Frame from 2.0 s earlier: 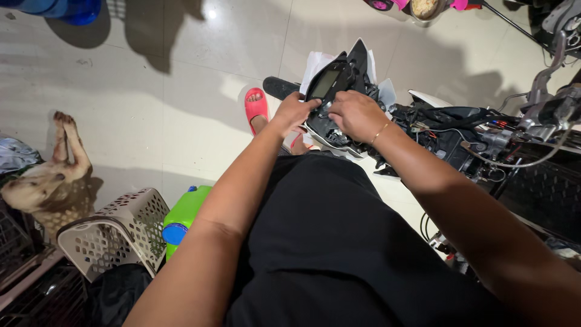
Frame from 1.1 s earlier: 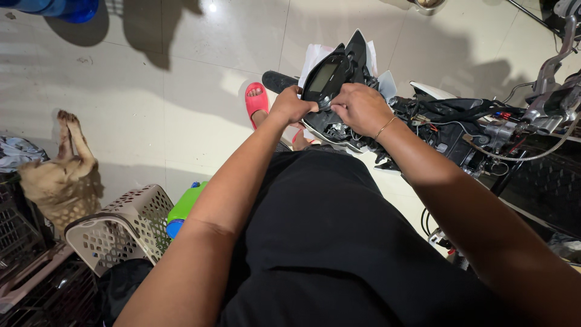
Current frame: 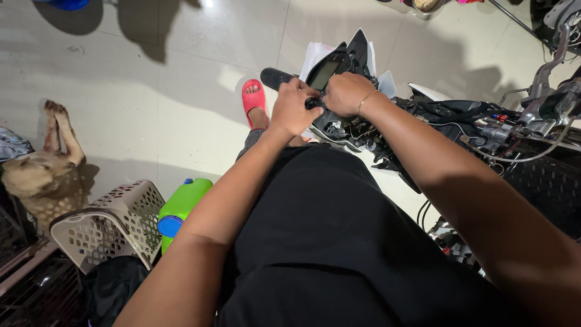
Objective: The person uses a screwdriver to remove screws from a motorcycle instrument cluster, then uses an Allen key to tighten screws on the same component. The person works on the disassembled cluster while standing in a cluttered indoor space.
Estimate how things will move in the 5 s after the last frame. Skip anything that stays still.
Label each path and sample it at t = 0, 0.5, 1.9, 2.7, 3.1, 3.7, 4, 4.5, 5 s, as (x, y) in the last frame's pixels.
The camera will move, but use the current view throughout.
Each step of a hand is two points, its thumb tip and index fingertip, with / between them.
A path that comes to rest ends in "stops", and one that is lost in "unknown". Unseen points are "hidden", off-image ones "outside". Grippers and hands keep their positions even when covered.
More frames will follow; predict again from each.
left hand: (319, 112)/(318, 97) (322, 108)/(320, 107) (319, 108)/(320, 107) (318, 109)/(317, 105) (310, 100)/(321, 91) (323, 106)/(320, 99) (321, 104)/(313, 99) (310, 89)/(287, 88) (320, 99)/(301, 99)
right hand: (328, 99)/(334, 102) (326, 107)/(335, 102) (326, 88)/(336, 103) (325, 104)/(333, 102) (332, 91)/(334, 104) (329, 94)/(340, 98) (325, 108)/(325, 98) (318, 88)/(324, 103) (321, 107)/(322, 107)

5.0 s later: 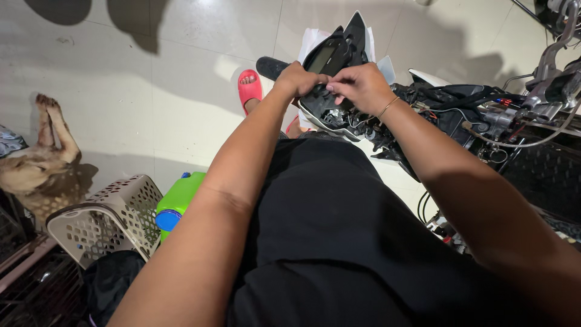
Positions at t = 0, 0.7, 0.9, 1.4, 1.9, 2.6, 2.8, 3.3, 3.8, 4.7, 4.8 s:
small metal Allen key: (327, 84) (320, 90) (322, 88) (318, 84) (319, 90) (315, 93) (316, 93) (318, 91) (324, 85) (324, 84) (319, 92)
left hand: (328, 81)/(308, 84) (327, 83)/(312, 89) (325, 84)/(308, 87) (319, 103)/(309, 114) (321, 97)/(313, 108) (311, 93)/(313, 101) (312, 95)/(311, 105) (313, 95)/(308, 107) (316, 95)/(306, 109) (315, 99)/(301, 111) (314, 97)/(307, 109)
right hand: (331, 87)/(332, 88) (327, 90)/(324, 89) (325, 90)/(329, 93) (322, 89)/(331, 88) (324, 85)/(323, 86) (314, 84)/(317, 88) (321, 91)/(318, 90) (323, 92)/(324, 88) (327, 81)/(331, 92) (326, 89)/(322, 84) (323, 86)/(321, 88)

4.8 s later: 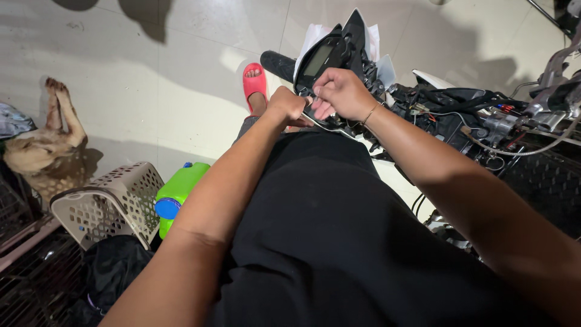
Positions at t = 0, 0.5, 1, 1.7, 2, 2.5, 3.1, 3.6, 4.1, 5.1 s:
small metal Allen key: (312, 94) (311, 88) (320, 100) (316, 101) (321, 96) (319, 89) (320, 101) (322, 85) stops
left hand: (309, 98)/(302, 110) (309, 98)/(303, 112) (310, 99)/(303, 113) (309, 99)/(302, 113) (310, 102)/(298, 113) (310, 102)/(296, 113) (292, 81)/(293, 76) (318, 97)/(318, 86) (317, 96)/(318, 89) (313, 95)/(318, 90)
right hand: (316, 89)/(315, 90) (314, 88)/(324, 90) (326, 102)/(332, 100) (319, 111)/(315, 99) (322, 89)/(323, 98) (319, 96)/(317, 84) (324, 104)/(322, 97) (326, 88)/(328, 96) (328, 90)/(331, 84) (330, 79)/(331, 74)

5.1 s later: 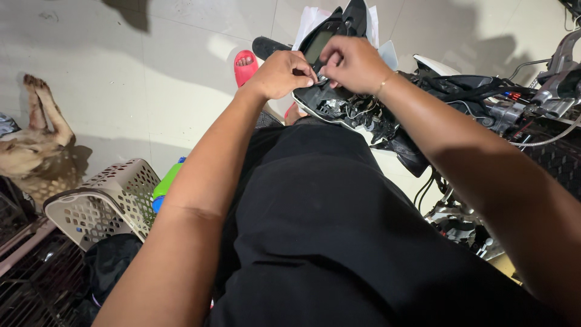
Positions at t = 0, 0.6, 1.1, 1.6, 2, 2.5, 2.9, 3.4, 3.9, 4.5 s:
small metal Allen key: (320, 75) (318, 82) (318, 76) (323, 78) (323, 76) (320, 80) (316, 79) (314, 82) (324, 87) (317, 80)
left hand: (308, 86)/(313, 81) (302, 74)/(308, 72) (299, 72)/(303, 74) (302, 81)/(306, 72) (300, 82)/(305, 72) (301, 82)/(310, 78) (310, 88)/(314, 81) (303, 83)/(311, 76) (295, 82)/(304, 76) (302, 85)/(306, 78)
right hand: (325, 68)/(326, 63) (316, 75)/(326, 79) (320, 70)/(331, 85) (324, 80)/(322, 75) (323, 79)/(322, 73) (322, 90)/(324, 89) (334, 82)/(321, 79) (321, 84)/(319, 81) (328, 90)/(323, 84) (329, 83)/(324, 79)

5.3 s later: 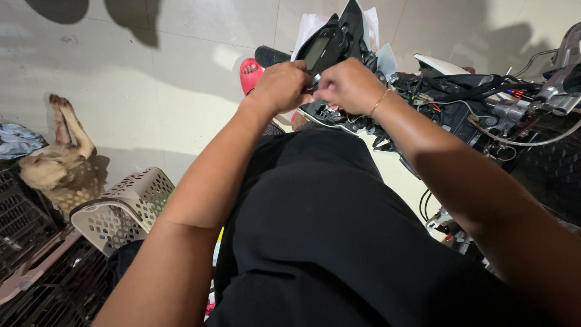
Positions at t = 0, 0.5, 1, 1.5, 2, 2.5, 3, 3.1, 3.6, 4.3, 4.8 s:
black motorcycle instrument cluster with white cowl: (330, 60) (331, 60) (331, 57) (328, 57) (329, 56) (328, 59) (326, 57) (323, 55) (321, 55) (318, 48) (319, 48)
left hand: (310, 100)/(309, 89) (300, 87)/(306, 88) (307, 88)/(308, 86) (303, 87)/(307, 84) (303, 88)/(307, 82) (302, 89)/(307, 84) (309, 89)/(289, 59) (313, 87)/(284, 94) (316, 95)/(303, 99) (314, 88)/(304, 95) (315, 93)/(304, 95)
right hand: (316, 95)/(326, 97) (327, 94)/(318, 92) (324, 93)/(315, 89) (321, 95)/(317, 89) (319, 90)/(324, 90) (326, 90)/(322, 86) (320, 78)/(325, 75) (321, 81)/(322, 78) (318, 84)/(318, 80) (312, 85)/(316, 83) (311, 84)/(317, 85)

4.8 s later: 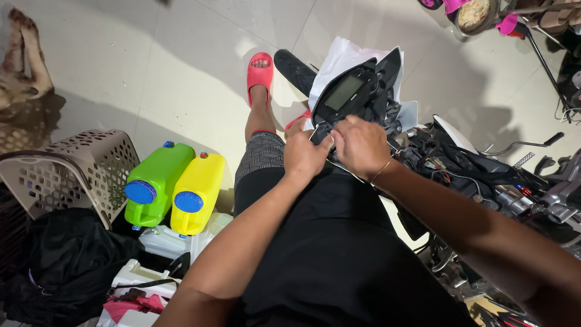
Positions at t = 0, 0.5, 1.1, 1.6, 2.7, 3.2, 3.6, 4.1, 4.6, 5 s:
small metal Allen key: (333, 128) (337, 124) (337, 136) (334, 141) (331, 140) (334, 144) (333, 148) (332, 135) (334, 147) (328, 149)
left hand: (332, 137)/(320, 133) (332, 139)/(320, 132) (334, 138)/(321, 136) (331, 137)/(321, 136) (330, 137)/(319, 135) (330, 138)/(317, 138) (327, 137)/(308, 114) stops
right hand: (335, 133)/(340, 135) (350, 140)/(350, 135) (337, 137)/(353, 144) (337, 138)/(344, 142) (334, 147)/(340, 148) (332, 150)/(331, 140) (335, 159)/(329, 138) (335, 133)/(347, 143) (340, 149)/(342, 146) (325, 143)/(330, 157)

